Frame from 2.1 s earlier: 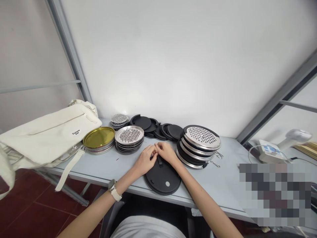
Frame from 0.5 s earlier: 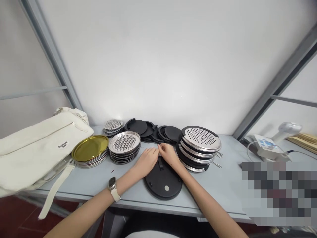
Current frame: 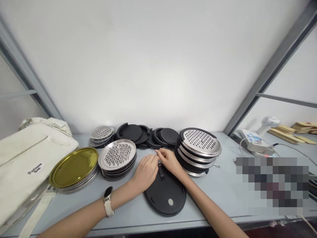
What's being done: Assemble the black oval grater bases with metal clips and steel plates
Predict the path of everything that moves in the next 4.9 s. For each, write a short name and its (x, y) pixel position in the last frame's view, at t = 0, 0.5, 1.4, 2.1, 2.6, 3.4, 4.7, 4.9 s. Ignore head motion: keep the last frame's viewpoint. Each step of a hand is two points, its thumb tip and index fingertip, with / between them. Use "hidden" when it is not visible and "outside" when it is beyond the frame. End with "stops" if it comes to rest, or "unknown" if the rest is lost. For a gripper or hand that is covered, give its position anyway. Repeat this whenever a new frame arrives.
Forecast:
right hand: (157, 150)/(162, 159) (157, 150)/(159, 160) (157, 153)/(161, 161) (158, 152)/(159, 162) (157, 154)/(158, 164) stops

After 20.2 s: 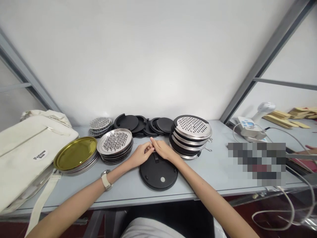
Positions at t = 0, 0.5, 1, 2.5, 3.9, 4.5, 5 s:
small metal wire clip: hidden hidden hidden hidden (154, 154) (156, 163) hidden
right hand: (151, 139)/(153, 150) (151, 142)/(153, 150) (151, 142)/(153, 149) (152, 141)/(152, 148) (157, 150)/(156, 143) (155, 194)/(155, 162) (164, 183)/(160, 162)

